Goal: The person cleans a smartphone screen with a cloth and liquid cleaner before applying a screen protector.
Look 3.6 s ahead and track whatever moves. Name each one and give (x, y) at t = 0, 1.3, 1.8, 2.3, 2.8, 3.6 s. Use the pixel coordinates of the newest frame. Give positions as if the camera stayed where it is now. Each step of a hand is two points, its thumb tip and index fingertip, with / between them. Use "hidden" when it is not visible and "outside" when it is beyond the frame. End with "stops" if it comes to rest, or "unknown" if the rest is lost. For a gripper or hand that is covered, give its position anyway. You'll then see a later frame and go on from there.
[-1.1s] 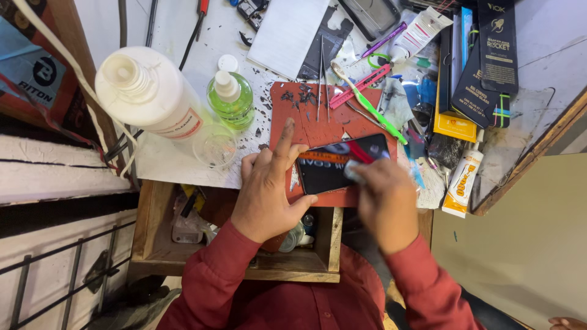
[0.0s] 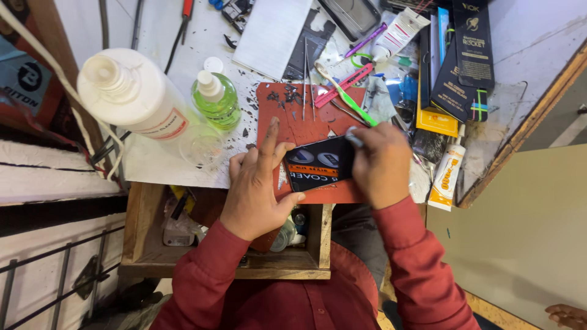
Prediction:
small light blue cleaning cloth: (354, 137) (366, 137) (410, 218) (258, 225) (231, 230) hidden
left hand: (302, 198)/(270, 122) (303, 199)/(272, 124) (307, 203)/(280, 129) (238, 196)/(244, 202) (465, 271)/(481, 284) (477, 50)/outside
right hand: (360, 143)/(354, 134) (369, 143)/(366, 134) (416, 228)/(411, 212) (277, 247)/(274, 221) (433, 286)/(434, 264) (371, 277)/(367, 272)

